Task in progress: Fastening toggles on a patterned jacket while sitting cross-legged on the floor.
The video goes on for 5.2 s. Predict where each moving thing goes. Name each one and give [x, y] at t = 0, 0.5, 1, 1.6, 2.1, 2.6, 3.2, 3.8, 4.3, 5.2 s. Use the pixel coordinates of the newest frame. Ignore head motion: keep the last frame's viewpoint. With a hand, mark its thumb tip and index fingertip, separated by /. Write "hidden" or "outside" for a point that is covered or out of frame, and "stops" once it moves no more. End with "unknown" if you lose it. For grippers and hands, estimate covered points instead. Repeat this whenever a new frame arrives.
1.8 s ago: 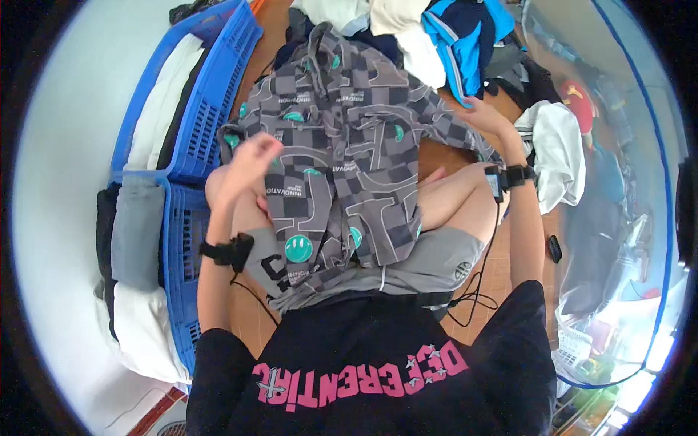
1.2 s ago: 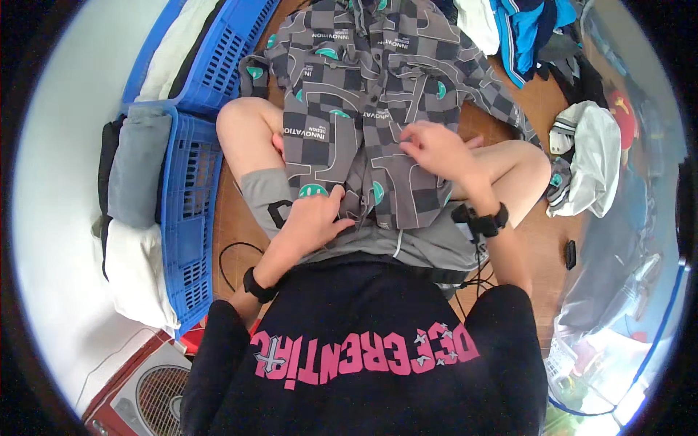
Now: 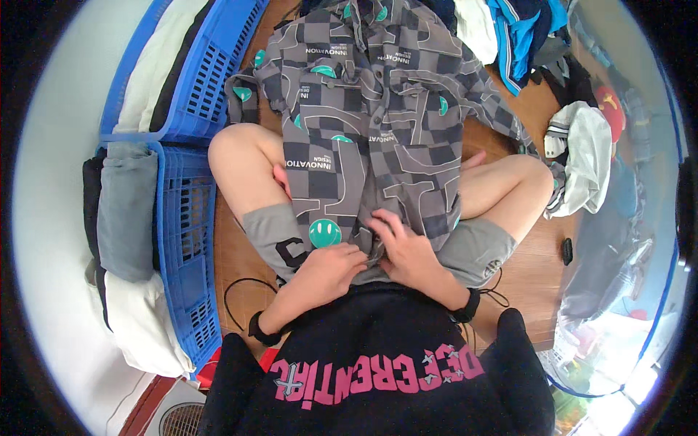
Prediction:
gray patterned jacket with teal smileys: [371, 118] [380, 124] [373, 118] [391, 115] [389, 118] [385, 124] [384, 124] [383, 114] [383, 111] [382, 108]
left hand: [357, 270]/[358, 261] [356, 293]/[336, 289] [362, 169]/[347, 164] [386, 164]/[380, 169] [386, 174]/[382, 172] [379, 180]/[377, 172] [375, 179]/[371, 176] [378, 176]/[378, 166] [379, 177]/[381, 164] [373, 176]/[375, 162]
right hand: [389, 253]/[373, 223] [427, 253]/[422, 236] [388, 177]/[393, 152] [415, 164]/[409, 154] [409, 170]/[403, 164] [394, 178]/[393, 170] [391, 176]/[393, 165] [391, 171]/[393, 167] stops

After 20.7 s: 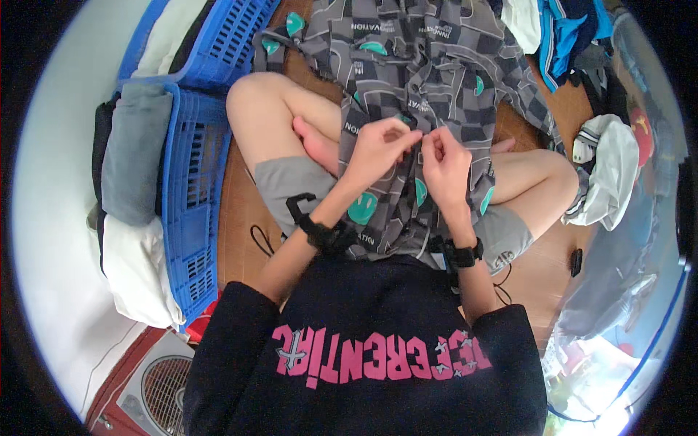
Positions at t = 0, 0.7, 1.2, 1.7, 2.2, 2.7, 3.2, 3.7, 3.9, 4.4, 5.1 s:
gray patterned jacket with teal smileys: [412, 87] [419, 87] [420, 91] [419, 86] [424, 84] [424, 87] [415, 87] [418, 90] [414, 87] [419, 88] [432, 90]
left hand: [418, 135]/[414, 143] [424, 148]/[419, 149] [427, 150]/[422, 155] [426, 138]/[415, 156] [422, 127]/[422, 140] [419, 171]/[409, 170] [383, 196]/[396, 168] [392, 195]/[391, 175] [390, 196]/[385, 176] [405, 202]/[401, 177] [387, 172]/[396, 154]
right hand: [427, 138]/[433, 145] [434, 143]/[437, 148] [434, 143]/[432, 151] [428, 148]/[427, 156] [428, 140]/[428, 149] [432, 150]/[432, 151] [466, 210]/[488, 171] [426, 204]/[439, 189] [426, 195]/[440, 183] [446, 188]/[449, 186] [464, 205]/[466, 192]

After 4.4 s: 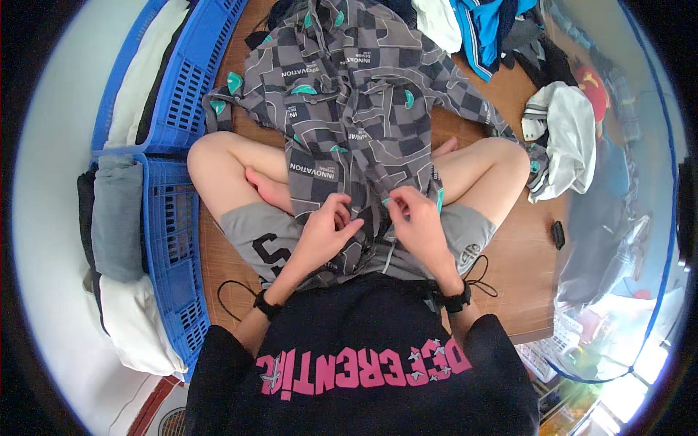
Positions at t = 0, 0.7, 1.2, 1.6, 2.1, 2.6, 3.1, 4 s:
left hand: [360, 224]/[351, 202] [336, 201]/[340, 182] [345, 222]/[333, 204] [344, 224]/[338, 212] [340, 223]/[347, 209] [372, 236]/[369, 224] [377, 224]/[375, 213] [377, 227]/[374, 215]
right hand: [394, 202]/[396, 199] [414, 213]/[413, 201] [424, 223]/[420, 210] [448, 219]/[438, 201] [499, 198]/[488, 185] [420, 223]/[426, 205] [415, 210]/[418, 194] [407, 223]/[406, 209]

